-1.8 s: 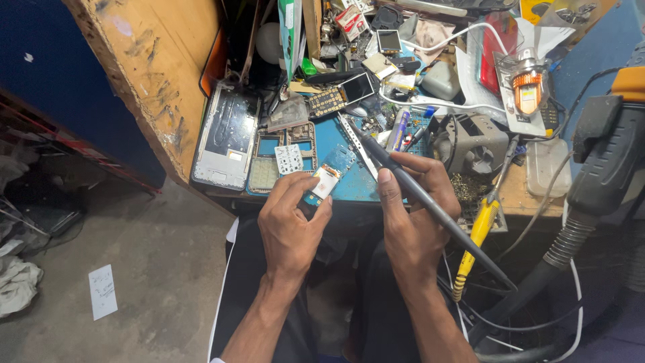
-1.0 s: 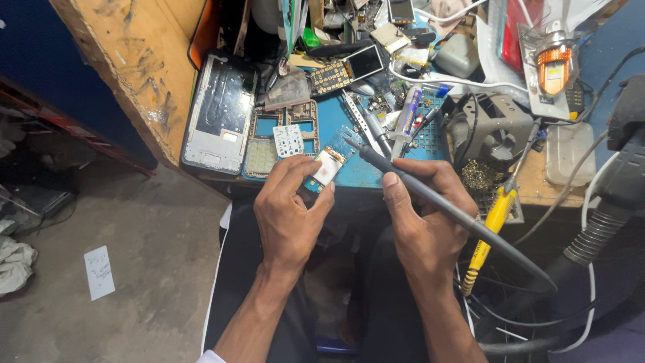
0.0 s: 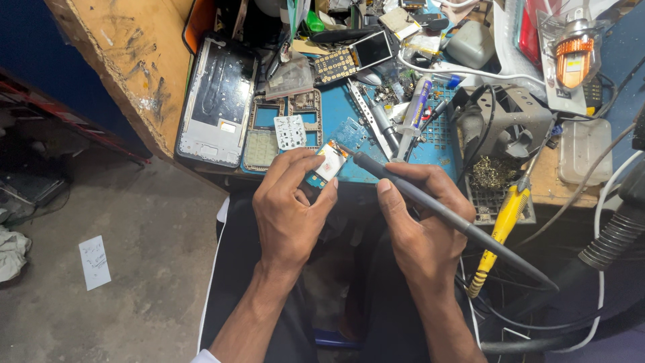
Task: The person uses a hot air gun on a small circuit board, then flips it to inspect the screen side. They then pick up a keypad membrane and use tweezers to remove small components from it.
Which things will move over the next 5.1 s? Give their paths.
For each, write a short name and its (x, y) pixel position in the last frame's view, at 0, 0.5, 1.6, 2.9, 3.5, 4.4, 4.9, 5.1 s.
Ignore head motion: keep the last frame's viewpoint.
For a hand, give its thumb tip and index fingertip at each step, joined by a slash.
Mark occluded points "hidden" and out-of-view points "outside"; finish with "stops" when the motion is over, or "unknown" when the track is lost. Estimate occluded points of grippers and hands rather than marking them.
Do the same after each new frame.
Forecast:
dark gray soldering iron: (427, 202) (437, 212) (446, 214) (421, 199) (429, 208) (443, 218) (507, 228) (555, 239)
right hand: (382, 183)/(390, 169) (393, 191)/(401, 178) (402, 192)/(413, 180) (381, 184)/(390, 169) (387, 190)/(396, 174) (400, 196)/(408, 185) (479, 211)/(502, 198) (523, 214)/(554, 208)

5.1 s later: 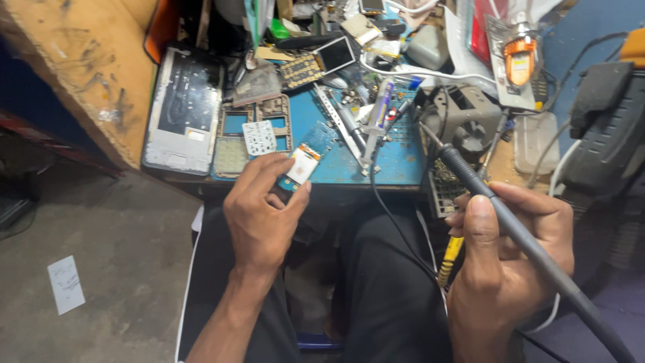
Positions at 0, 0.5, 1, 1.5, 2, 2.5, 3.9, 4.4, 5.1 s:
dark gray soldering iron: (508, 222) (568, 237) (543, 209) (540, 189) (535, 170) (527, 178) (493, 183) stops
blue phone circuit board with screen: (306, 159) (312, 159) (312, 160) (310, 159) (308, 159) (307, 159) (310, 159) (305, 161) (315, 170)
left hand: (307, 186)/(293, 158) (311, 186)/(299, 160) (311, 186)/(299, 159) (310, 184)/(296, 159) (307, 185)/(292, 160) (307, 185)/(292, 159) (311, 185)/(290, 157) (312, 187)/(288, 161) (297, 189)/(286, 169)
right hand: (478, 201)/(506, 193) (534, 199)/(562, 202) (507, 176)/(531, 175) (505, 165)/(524, 162) (499, 150)/(526, 155) (490, 156)/(518, 159) (438, 243)/(447, 244) (322, 197)/(329, 185) (321, 194)/(334, 177)

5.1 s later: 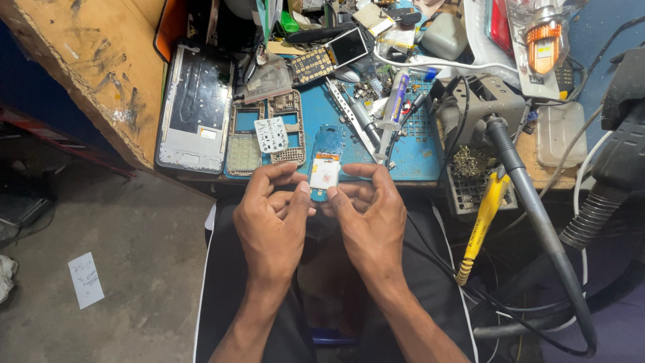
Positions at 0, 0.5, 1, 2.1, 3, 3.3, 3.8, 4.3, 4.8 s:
blue phone circuit board with screen: (326, 164) (321, 165) (321, 163) (323, 164) (328, 167) (335, 171) (340, 176) (334, 171) (332, 168)
left hand: (307, 184)/(295, 164) (298, 174)/(300, 160) (308, 179)/(311, 158) (302, 175)/(312, 159) (310, 178)/(318, 163) (314, 180)/(322, 167) (320, 183)/(327, 170) (316, 182)/(323, 167) (313, 182)/(320, 169)
right hand: (332, 189)/(345, 171) (330, 192)/(342, 166) (328, 194)/(338, 165) (327, 201)/(329, 170) (350, 168)/(353, 156) (360, 158)/(364, 149) (363, 154)/(370, 145) (376, 153)/(384, 142) (343, 183)/(351, 162)

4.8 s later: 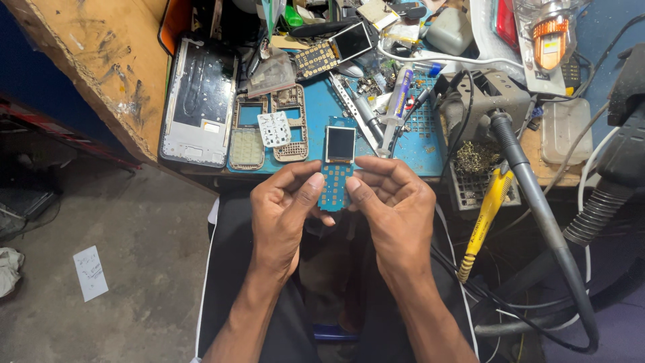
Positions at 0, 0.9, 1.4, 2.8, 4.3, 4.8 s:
blue phone circuit board with screen: (338, 164) (325, 185) (325, 187) (319, 196) (324, 187) (326, 185)
left hand: (318, 178)/(326, 166) (302, 167)/(305, 159) (306, 168)/(294, 147) (296, 167)/(300, 128) (295, 160)/(308, 133) (305, 166)/(302, 146)
right hand: (349, 180)/(357, 159) (343, 200)/(340, 158) (343, 200)/(340, 159) (335, 202)/(333, 165) (344, 195)/(345, 166) (345, 195)/(345, 165)

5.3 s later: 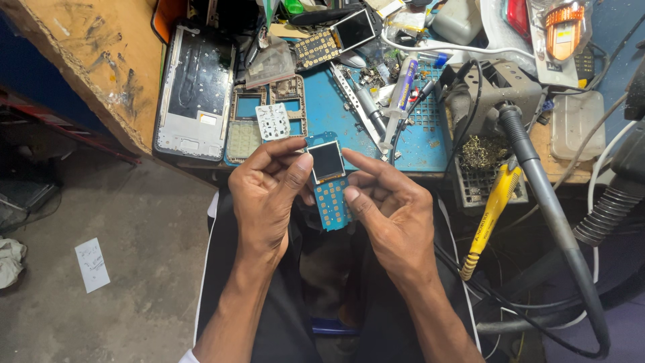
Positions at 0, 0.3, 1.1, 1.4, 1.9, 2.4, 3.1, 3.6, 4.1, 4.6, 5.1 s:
blue phone circuit board with screen: (329, 179) (329, 177) (333, 180) (336, 177) (335, 173) (336, 171) (333, 171) (335, 172) (336, 172) (331, 161) (336, 155)
left hand: (309, 159)/(305, 142) (309, 158)/(305, 144) (314, 160)/(310, 151) (311, 156)/(301, 143) (318, 162)/(311, 146) (318, 160)/(309, 142) (317, 155)/(309, 141) (317, 152)/(311, 143) (313, 150)/(305, 139) (308, 132)/(302, 131) (312, 150)/(309, 152)
right hand: (346, 194)/(348, 154) (344, 193)/(345, 155) (346, 192)/(345, 153) (349, 190)/(351, 151) (347, 186)/(349, 150) (346, 185)/(350, 149) (342, 185)/(346, 149) (344, 186)/(347, 149) (344, 185)/(345, 147) (344, 191)/(352, 160) (352, 178)/(357, 166)

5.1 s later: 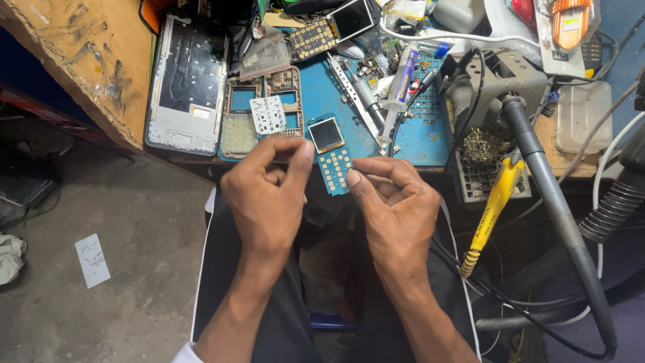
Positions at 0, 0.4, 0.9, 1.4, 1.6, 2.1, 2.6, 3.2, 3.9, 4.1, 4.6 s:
blue phone circuit board with screen: (331, 152) (329, 152) (328, 146) (326, 132) (327, 128) (323, 115) stops
white keypad membrane: (268, 115) (268, 115) (268, 115) (268, 115) (268, 115) (268, 116) (272, 115) (309, 133) (312, 161) (316, 166) (310, 162)
left hand: (308, 146)/(305, 148) (322, 175)/(311, 164) (322, 169)/(310, 163) (265, 131)/(257, 124) (258, 108)/(241, 95) (272, 116)/(243, 89) (272, 110)/(252, 85) (303, 130)/(297, 110) (307, 159)/(293, 126) (306, 166)/(297, 136) (305, 170)/(303, 176)
right hand: (350, 175)/(355, 162) (347, 175)/(349, 158) (338, 189)/(347, 168) (342, 172)/(346, 159) (340, 166)/(347, 154) (337, 176)/(342, 165) (339, 176)/(337, 159) (348, 154)/(348, 152) (330, 170)/(328, 156) (335, 174)/(329, 161) (354, 166)/(338, 157)

